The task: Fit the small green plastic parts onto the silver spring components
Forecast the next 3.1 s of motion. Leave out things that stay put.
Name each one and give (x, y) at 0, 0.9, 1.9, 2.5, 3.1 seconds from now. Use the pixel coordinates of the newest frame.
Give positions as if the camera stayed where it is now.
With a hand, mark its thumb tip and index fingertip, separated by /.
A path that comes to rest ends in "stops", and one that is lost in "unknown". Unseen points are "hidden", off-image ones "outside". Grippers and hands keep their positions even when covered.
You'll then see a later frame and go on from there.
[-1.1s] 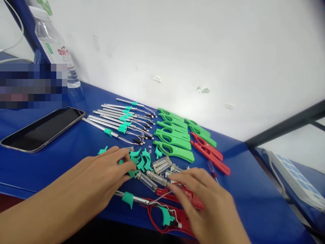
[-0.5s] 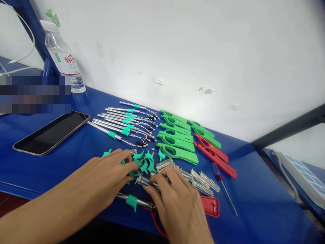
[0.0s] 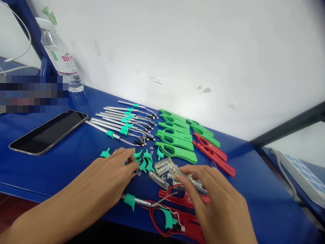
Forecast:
clear plastic tube with silver spring valve: (178, 172) (177, 172) (165, 177) (158, 181) (158, 180)
right hand: (181, 176)/(180, 174) (180, 175)/(176, 168) (166, 181)/(159, 176) (162, 184)/(151, 177) (164, 185)/(153, 177)

